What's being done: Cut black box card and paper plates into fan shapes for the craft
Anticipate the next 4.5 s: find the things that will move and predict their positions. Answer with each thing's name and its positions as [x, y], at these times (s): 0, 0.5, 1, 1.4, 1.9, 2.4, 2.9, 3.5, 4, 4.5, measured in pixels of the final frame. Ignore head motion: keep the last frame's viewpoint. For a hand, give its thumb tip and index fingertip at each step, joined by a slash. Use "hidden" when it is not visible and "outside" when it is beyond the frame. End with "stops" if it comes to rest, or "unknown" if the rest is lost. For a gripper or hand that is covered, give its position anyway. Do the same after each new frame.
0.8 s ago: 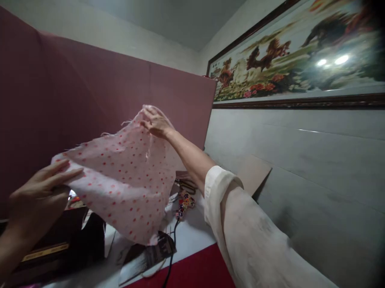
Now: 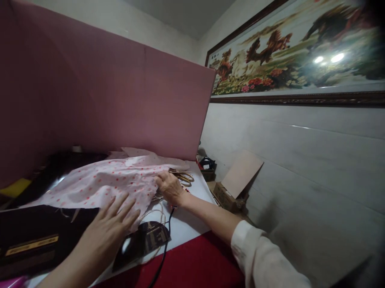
black printed semicircular card: [144, 242] [144, 242] [144, 242] [144, 242] [144, 242] [144, 242] [144, 242] [144, 242] [144, 242] [136, 209]
pink polka-dot cloth: [108, 185] [118, 177] [119, 179] [108, 190] [121, 200] [129, 176] [119, 170] [128, 158] [123, 172] [123, 172]
left hand: [125, 219]/[138, 211] [100, 188]/[105, 185] unknown
right hand: [159, 185]/[154, 182] [161, 169]/[157, 169] [154, 165]/[155, 170] [164, 168]/[161, 169] [166, 178]/[163, 178] [146, 193]/[153, 186] [143, 176]/[144, 173] [156, 157]/[155, 156] [154, 205]/[157, 192] [147, 205]/[155, 207]

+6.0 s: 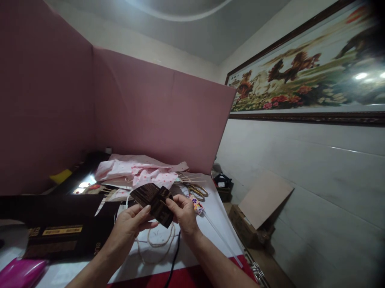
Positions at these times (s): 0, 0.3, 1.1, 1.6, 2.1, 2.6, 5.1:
black printed semicircular card: [154, 202] [153, 200] [136, 189] [136, 189] [139, 186] [139, 188] [126, 186]
pink polka-dot cloth: [140, 171] [140, 171] [140, 171] [140, 171] [140, 171] [140, 171] [135, 163]
left hand: [154, 205]/[157, 205] [152, 204]/[153, 206] [127, 193]/[125, 190] [127, 194]/[127, 194] [129, 196]/[128, 193] [136, 195]/[135, 202] [124, 194]/[123, 195]
right hand: [165, 200]/[169, 207] [163, 203]/[170, 207] [175, 159]/[152, 166] [128, 266]/[138, 226] [160, 161]/[156, 159] [143, 195]/[149, 202] [155, 156]/[153, 151]

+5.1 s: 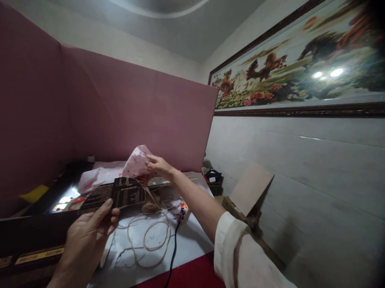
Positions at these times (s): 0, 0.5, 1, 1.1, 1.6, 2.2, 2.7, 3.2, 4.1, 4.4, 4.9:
black printed semicircular card: [115, 196] [115, 197] [112, 196] [112, 198] [105, 199] [127, 200] [135, 204] [148, 190] [140, 202] [141, 204] [131, 199]
semicircular card with white face: hidden hidden hidden hidden hidden hidden [106, 208] [133, 209] [108, 206] hidden hidden
pink polka-dot cloth: [123, 170] [131, 176] [125, 174] [124, 176] [112, 173] [121, 174] stops
left hand: [114, 205]/[113, 206] [113, 207]/[112, 204] [113, 203]/[110, 208] [113, 202]/[109, 209] [108, 203]/[103, 211] [126, 202]/[119, 214] [128, 203]/[118, 221] [133, 206]/[129, 223] [140, 209]/[140, 220] [141, 212]/[137, 221] [134, 210]/[128, 208]
right hand: [144, 161]/[142, 156] [165, 188]/[161, 186] [148, 198]/[147, 193] [152, 193]/[149, 194] [138, 160]/[133, 154] [146, 192]/[146, 179] [148, 199]/[153, 195] [165, 181]/[168, 180] [157, 193]/[157, 189] [154, 194]/[158, 195] [149, 207]/[148, 201]

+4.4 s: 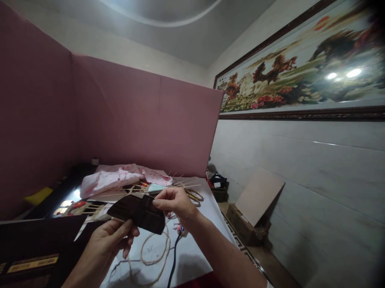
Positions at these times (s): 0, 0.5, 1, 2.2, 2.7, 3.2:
black printed semicircular card: [138, 213] [128, 206] [129, 204] [135, 197] stops
left hand: [137, 221]/[134, 230] [130, 220]/[126, 216] [126, 216]/[123, 222] [123, 212]/[116, 213] [125, 213]/[117, 212] [126, 213]/[121, 212]
right hand: [152, 203]/[157, 203] [146, 218]/[146, 209] [143, 217]/[154, 217] [152, 200]/[160, 209] [153, 200]/[157, 204] [153, 201]/[157, 203]

